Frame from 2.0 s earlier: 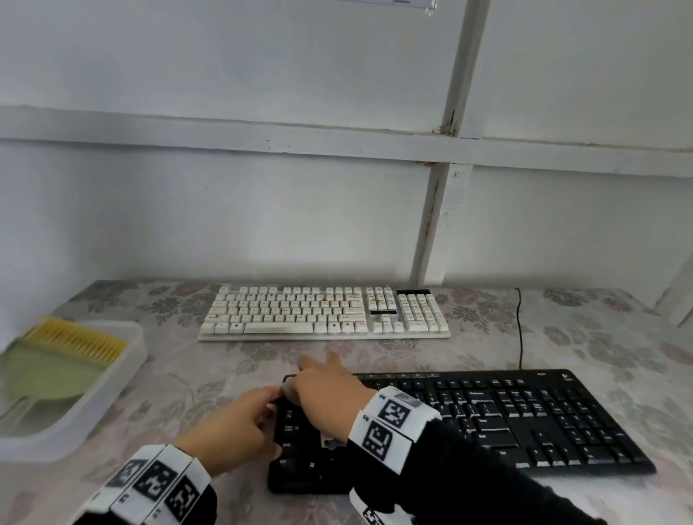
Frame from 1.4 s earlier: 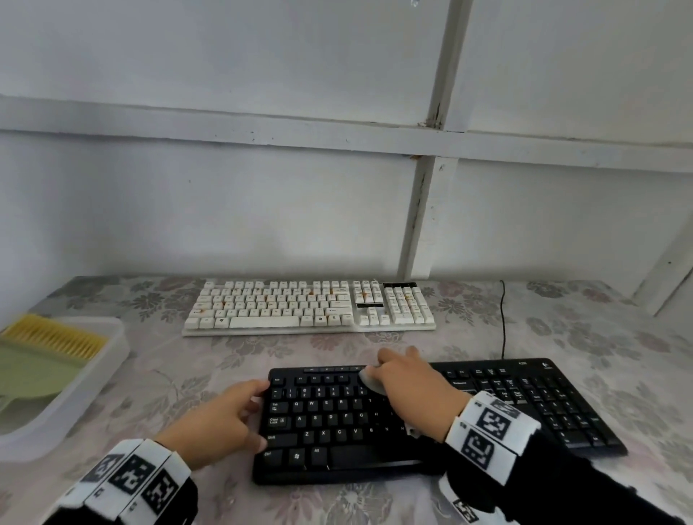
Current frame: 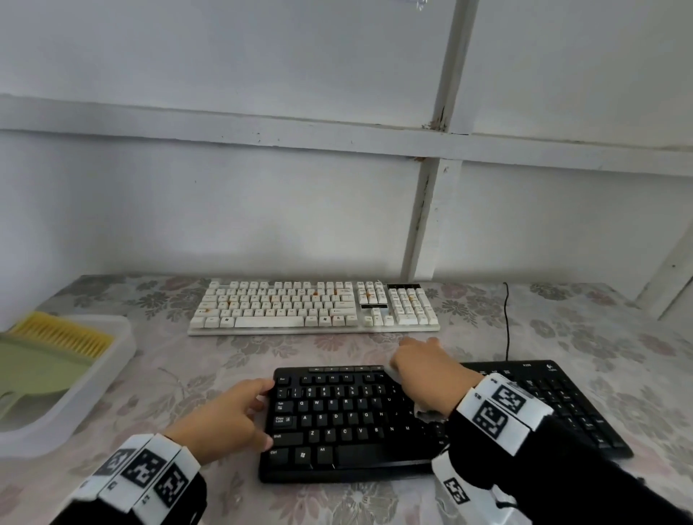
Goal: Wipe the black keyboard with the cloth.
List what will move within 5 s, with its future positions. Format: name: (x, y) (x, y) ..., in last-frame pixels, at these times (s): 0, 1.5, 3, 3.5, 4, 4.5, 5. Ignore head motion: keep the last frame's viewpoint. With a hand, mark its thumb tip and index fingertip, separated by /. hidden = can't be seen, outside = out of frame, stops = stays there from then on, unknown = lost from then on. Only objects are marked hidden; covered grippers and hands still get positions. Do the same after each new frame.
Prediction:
small light grey cloth: (394, 375) (444, 380) (542, 375) (457, 385) (506, 377) (542, 367) (323, 444)
left hand: (270, 447)/(277, 383) (262, 451)/(277, 390) (261, 450)/(272, 386) (260, 452)/(272, 388) (264, 452)/(272, 387) (269, 446)/(279, 384) (266, 444)/(284, 396)
right hand: (404, 375)/(407, 387) (475, 381)/(444, 380) (540, 363)/(552, 384) (458, 376)/(452, 383) (501, 366)/(502, 377) (534, 353)/(539, 375) (290, 398)/(282, 403)

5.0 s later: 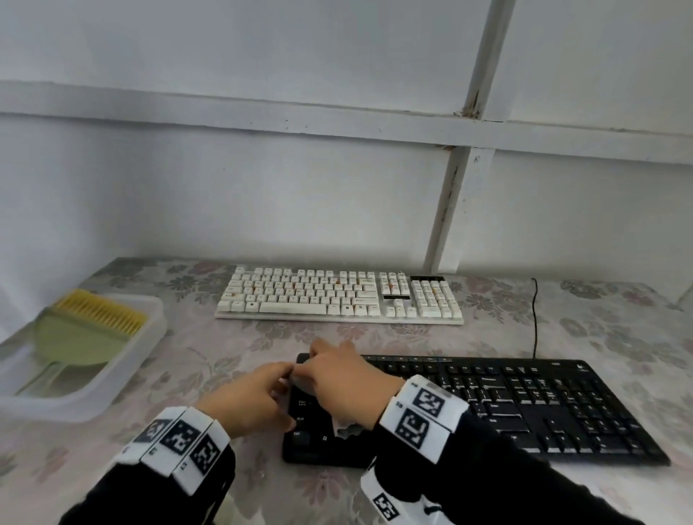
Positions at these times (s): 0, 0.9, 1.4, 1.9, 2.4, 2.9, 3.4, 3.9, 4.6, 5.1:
small light grey cloth: (344, 429) (334, 374) (362, 381) (308, 386) (389, 380) (479, 391) (399, 388) (431, 380) (527, 388) (604, 392)
left hand: (290, 426)/(307, 381) (290, 425)/(310, 378) (290, 428)/(305, 374) (293, 426)/(311, 372) (288, 429)/(304, 373) (287, 430)/(299, 372) (285, 429)/(304, 374) (286, 431)/(301, 371) (285, 435)/(295, 373) (279, 436)/(292, 376)
right hand: (314, 382)/(305, 387) (346, 380)/(348, 395) (393, 385)/(380, 397) (327, 384)/(323, 389) (413, 379)/(401, 389) (509, 393)/(481, 396) (433, 394)/(410, 394) (450, 385)/(439, 393) (526, 378)/(512, 379) (598, 382)/(596, 397)

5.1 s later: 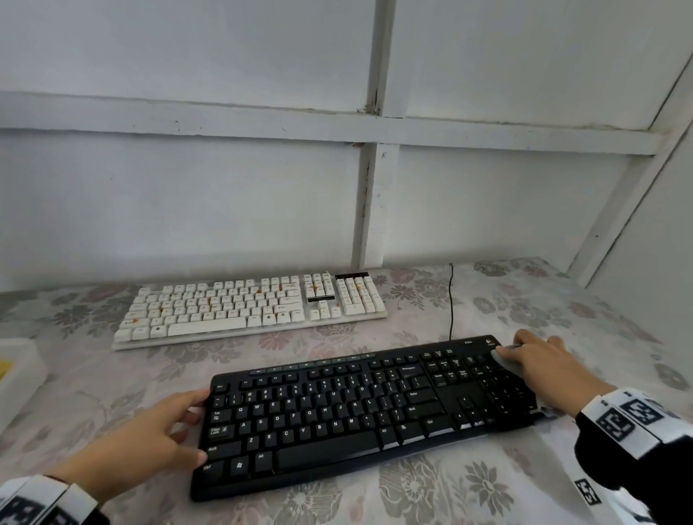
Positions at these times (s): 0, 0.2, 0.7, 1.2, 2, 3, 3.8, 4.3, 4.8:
small light grey cloth: (507, 362) (509, 355) (462, 369) (478, 359) (499, 355) (274, 414) (267, 420) (263, 473) (311, 410)
left hand: (195, 472)/(210, 400) (196, 469)/(211, 398) (195, 467)/(210, 397) (196, 467)/(212, 397) (202, 468)/(214, 397) (205, 461)/(219, 395) (204, 466)/(219, 394) (203, 449)/(224, 408) (207, 458)/(219, 401)
right hand: (501, 353)/(502, 367) (494, 346)/(504, 362) (465, 359)/(449, 362) (461, 340)/(469, 361) (484, 339)/(484, 347) (324, 413)/(295, 428) (283, 414)/(286, 431) (213, 424)/(224, 427) (297, 393)/(319, 410)

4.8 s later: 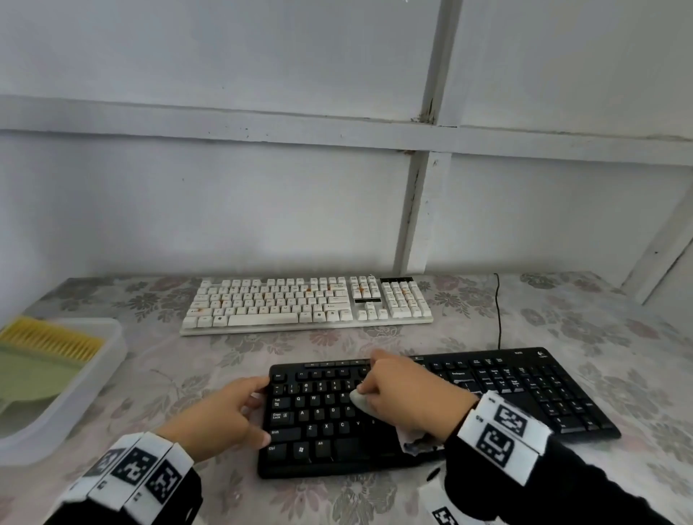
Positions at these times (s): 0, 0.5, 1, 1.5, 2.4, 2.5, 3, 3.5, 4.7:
small light grey cloth: (366, 405) (411, 405) (473, 390) (428, 404) (421, 406) (441, 405) (505, 404) (541, 400) (553, 401)
right hand: (353, 387)/(373, 406) (398, 389)/(395, 400) (449, 367)/(448, 373) (416, 390)/(408, 397) (411, 389)/(402, 395) (428, 385)/(415, 388) (488, 384)/(469, 375) (519, 376)/(503, 374) (538, 382)/(520, 379)

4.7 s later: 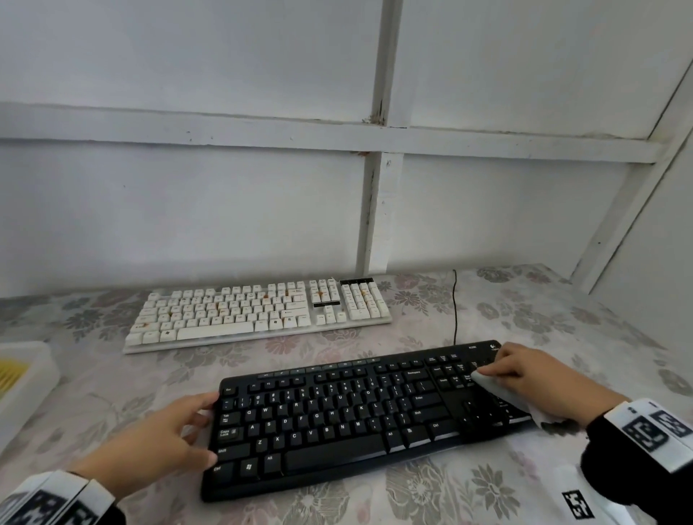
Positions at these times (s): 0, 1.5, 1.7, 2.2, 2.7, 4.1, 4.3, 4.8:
small light grey cloth: (502, 392) (529, 384) (501, 373) (228, 435) (284, 430) (231, 444) (292, 434) (329, 435)
left hand: (210, 472)/(219, 400) (207, 470)/(221, 399) (213, 473)/(223, 398) (227, 484)/(241, 393) (219, 497)/(231, 388) (221, 492)/(231, 389) (225, 491)/(230, 391) (230, 498)/(226, 390)
right hand: (489, 375)/(473, 373) (511, 364)/(504, 373) (480, 355)/(475, 360) (224, 428)/(229, 438) (289, 422)/(292, 440) (230, 436)/(233, 446) (278, 418)/(296, 434) (325, 409)/(309, 418)

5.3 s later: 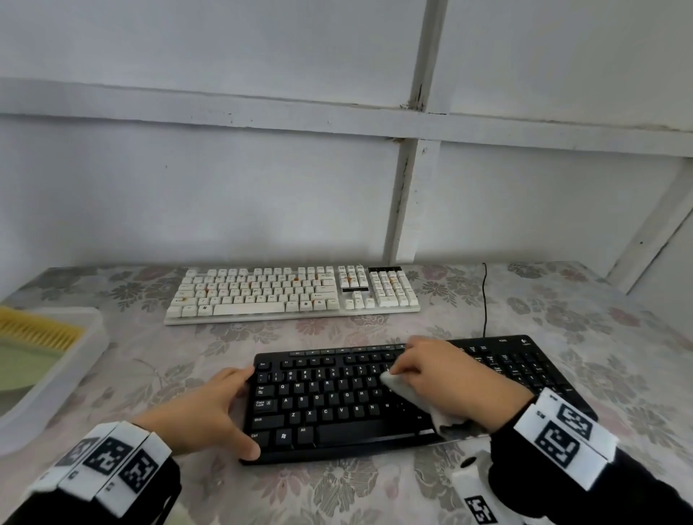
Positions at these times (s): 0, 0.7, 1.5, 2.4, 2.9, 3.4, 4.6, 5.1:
small light grey cloth: (412, 395) (467, 402) (508, 399) (501, 396) (571, 392) (507, 403) (264, 423) (340, 420)
left hand: (265, 451)/(259, 362) (262, 465)/(263, 365) (260, 467)/(270, 368) (259, 473)/(266, 371) (258, 463)/(265, 368) (257, 478)/(268, 371) (265, 455)/(267, 359) (260, 452)/(262, 361)
right hand: (385, 369)/(382, 375) (440, 376)/(441, 383) (493, 374)/(477, 377) (486, 375)/(467, 376) (556, 379)/(544, 382) (494, 384)/(473, 381) (256, 407)/(256, 411) (327, 403)/(326, 415)

